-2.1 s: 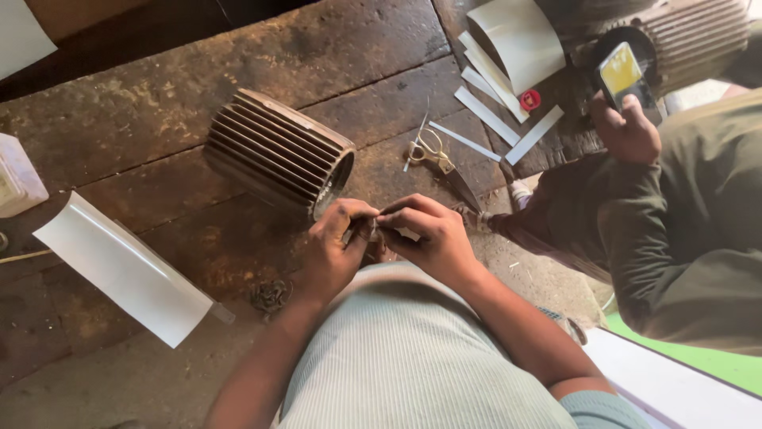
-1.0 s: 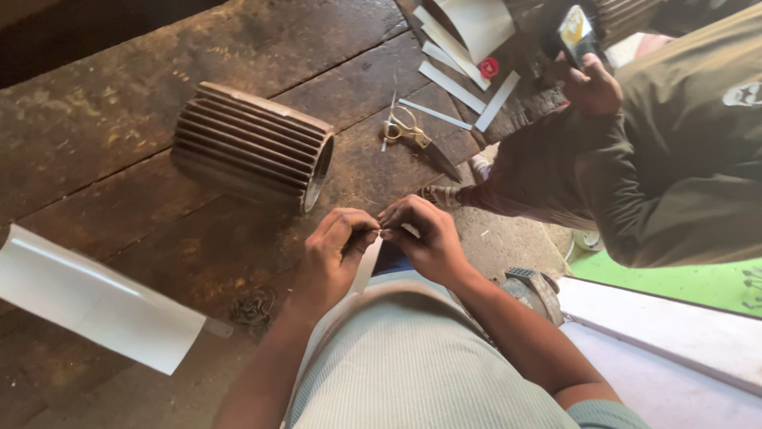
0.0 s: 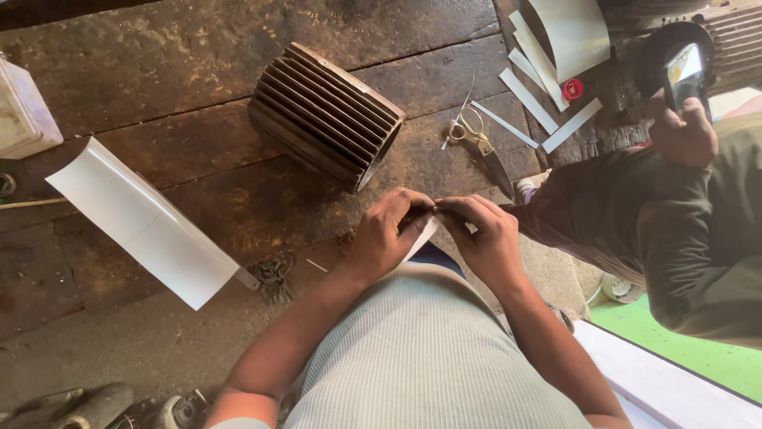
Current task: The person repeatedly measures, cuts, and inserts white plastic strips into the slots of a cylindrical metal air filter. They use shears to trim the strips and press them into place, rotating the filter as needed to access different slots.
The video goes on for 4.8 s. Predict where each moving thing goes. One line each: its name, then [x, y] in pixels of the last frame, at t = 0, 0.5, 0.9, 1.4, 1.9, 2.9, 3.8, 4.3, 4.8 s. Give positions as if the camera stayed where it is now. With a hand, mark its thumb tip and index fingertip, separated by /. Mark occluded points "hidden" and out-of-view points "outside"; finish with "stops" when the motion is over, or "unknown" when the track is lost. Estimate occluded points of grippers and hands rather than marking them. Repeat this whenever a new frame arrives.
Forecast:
gold-handled shears: [483, 145] [483, 145] [483, 145] [483, 145] [484, 146] [481, 168] [506, 183] [471, 184] [473, 182]
white plastic strip: [421, 236] [421, 230] [437, 217] [432, 245] [411, 155] [416, 156] [463, 189] [408, 161] [412, 163]
left hand: [430, 218]/[428, 203] [427, 215]/[429, 205] [442, 199]/[445, 192] [452, 207]/[455, 197] [448, 179]/[448, 178] [451, 185]/[453, 175] [476, 162]/[468, 161] [443, 187]/[445, 175] [440, 196]/[444, 178]
right hand: [443, 215]/[443, 198] [439, 229]/[435, 215] [451, 203]/[456, 197] [462, 216]/[465, 208] [474, 145]/[482, 118] [472, 164]/[464, 152] [477, 173]/[479, 166] [457, 170]/[464, 153] [463, 195]/[460, 169]

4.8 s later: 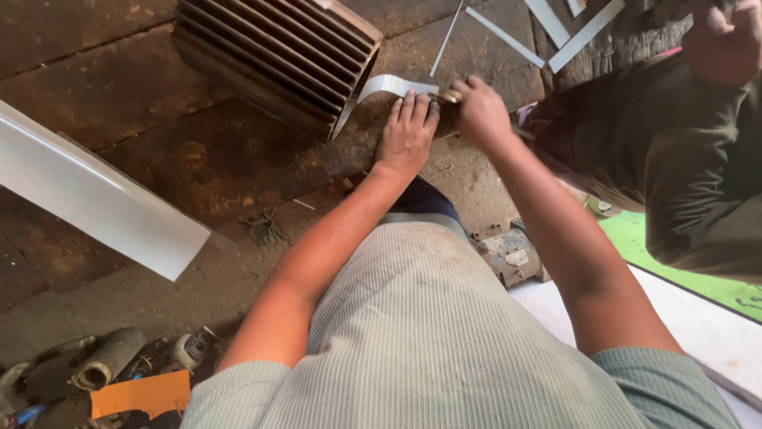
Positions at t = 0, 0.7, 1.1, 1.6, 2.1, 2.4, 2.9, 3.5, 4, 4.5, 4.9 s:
finned metal cylinder: [277, 57] [277, 57] [277, 57] [277, 57] [277, 57] [277, 57] [277, 57] [278, 57] [322, 48] [334, 51] [334, 55]
gold-handled shears: [467, 102] [477, 64] stops
white plastic strip: [395, 85] [392, 108] [389, 124] [383, 101] [351, 88] [356, 91] [344, 85] [373, 108] hidden hidden hidden
left hand: [430, 123]/[434, 102] [436, 66]/[443, 49] [365, 122]/[358, 113] [321, 172]/[310, 166] [320, 173]/[309, 168] [313, 166]/[302, 162] [267, 139]/[253, 133] [192, 35]/outside [222, 82]/[245, 96] [274, 73]/[276, 61] [270, 66]/[276, 65]
right hand: [455, 119]/[452, 89] [454, 83]/[476, 46] [384, 131]/[382, 108] [345, 93]/[345, 77] [354, 98]/[356, 89] [360, 103]/[362, 93] [352, 99]/[355, 87] [356, 91]/[356, 83] [408, 71]/[396, 67] [405, 82]/[402, 68] [432, 76]/[422, 69]

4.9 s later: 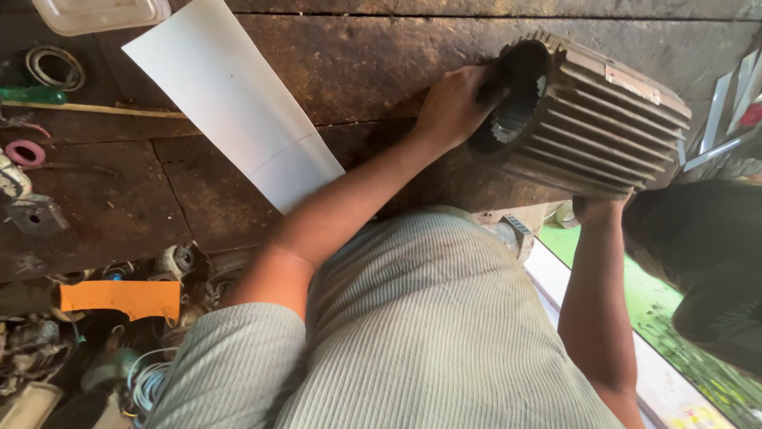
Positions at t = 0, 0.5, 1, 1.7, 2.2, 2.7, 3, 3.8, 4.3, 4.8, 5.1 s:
finned metal cylinder: [581, 114] [550, 96] [543, 83] stops
white plastic strip: [718, 150] [718, 150] [718, 150] [758, 152] [649, 205] [646, 227] [648, 214] [633, 223] [628, 206] [624, 242] [616, 236]
left hand: [504, 86]/[498, 80] [454, 57]/[477, 10] [426, 112]/[395, 77] [588, 228]/[579, 207] [636, 210]/[643, 194] [649, 227]/[664, 226] [644, 218]/[661, 221] [640, 231]/[667, 227] [621, 220]/[628, 201] [634, 243]/[646, 239] [620, 231]/[636, 232]
right hand: [624, 150]/[607, 131] [556, 149]/[543, 136] [684, 132]/[712, 129] [689, 180]/[714, 174] [667, 216]/[680, 212] [656, 235]/[666, 231] [652, 219]/[664, 222] [651, 223]/[660, 216] [645, 217]/[659, 202] [635, 257]/[650, 250] [625, 251]/[639, 247]

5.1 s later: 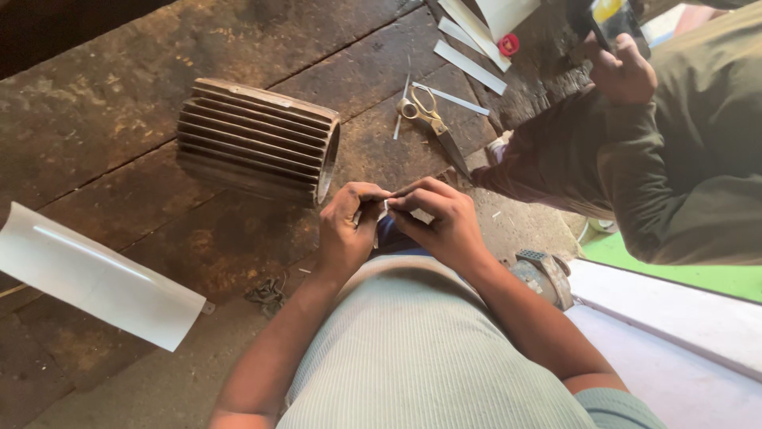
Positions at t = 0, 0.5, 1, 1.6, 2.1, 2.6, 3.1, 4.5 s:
gold-handled shears: [437, 125] [437, 125] [437, 125] [437, 125] [437, 125] [444, 133] [436, 140] [464, 143]
white plastic strip: [386, 207] [395, 205] [390, 207] [402, 210] [419, 175] [373, 137] [372, 141] [424, 118]
left hand: [381, 202]/[382, 194] [395, 199]/[392, 190] [389, 196]/[389, 190] [411, 187]/[406, 177] [418, 164]/[418, 159] [405, 166]/[406, 150] [406, 169]/[409, 148] [416, 112]/[417, 113]
right hand: [394, 214]/[397, 204] [406, 204]/[407, 195] [406, 208]/[399, 194] [417, 190]/[419, 181] [432, 167]/[432, 161] [426, 128]/[431, 117] [423, 138]/[420, 126] [440, 129]/[447, 125]

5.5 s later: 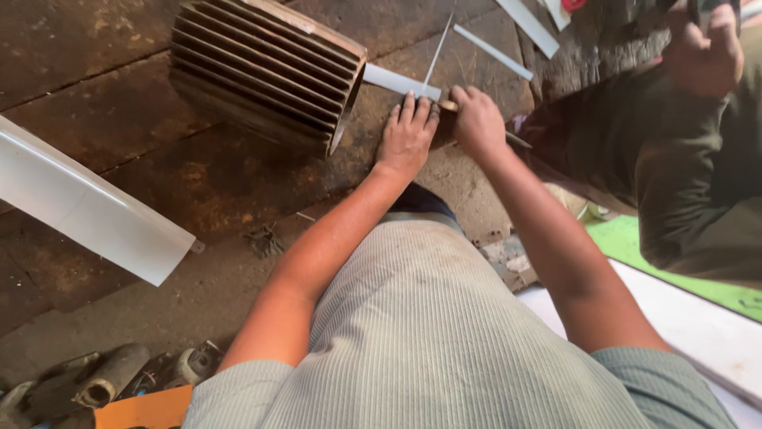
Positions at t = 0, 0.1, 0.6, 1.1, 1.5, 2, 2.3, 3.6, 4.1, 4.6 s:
finned metal cylinder: [268, 74] [268, 74] [268, 74] [268, 74] [281, 78] [285, 83] [283, 83] hidden hidden [298, 53]
gold-handled shears: [467, 114] [472, 108] [481, 70] [484, 81] stops
white plastic strip: [400, 83] [397, 81] [461, 64] [371, 104] [387, 107] [342, 92] [352, 102] hidden hidden hidden
left hand: [430, 125]/[437, 102] [435, 117]/[438, 101] [446, 53]/[453, 41] [333, 93]/[332, 92] [312, 91]/[271, 47] stops
right hand: [453, 105]/[448, 88] [457, 93]/[454, 82] [462, 82]/[490, 43] [372, 116]/[372, 93] [346, 103]/[344, 78] [338, 96]/[347, 79] [351, 101]/[353, 83] [351, 72]/[351, 50] [356, 85]/[360, 72] [362, 90]/[365, 76]

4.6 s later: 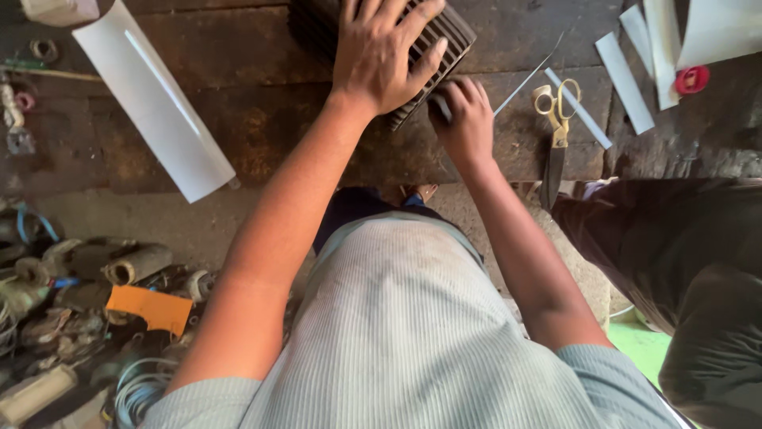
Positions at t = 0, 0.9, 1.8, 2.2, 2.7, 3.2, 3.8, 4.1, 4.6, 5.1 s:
finned metal cylinder: [382, 45] [395, 40] [466, 104] [463, 99] [382, 90] [363, 74] [344, 58] [352, 46] stops
white plastic strip: [624, 82] [624, 82] [624, 82] [624, 82] [624, 82] [624, 82] [624, 82] [624, 82] [577, 97] [434, 173]
left hand: [446, 40]/outside [462, 63]/[457, 18] [471, 85]/[471, 38] [356, 24]/[365, 10] [330, 9]/[349, 23] [321, 14]/[336, 25] outside/[317, 5] outside/[238, 1] [417, 145]/[416, 126] [457, 172]/[461, 157]
right hand: [432, 100]/[439, 88] [467, 106]/[466, 92] [492, 144]/[490, 131] [477, 127]/[474, 111] [436, 124]/[435, 111] [412, 119]/[422, 106] [445, 115]/[451, 100] [642, 120]/[665, 119] [608, 136]/[616, 112] [472, 183]/[474, 166]

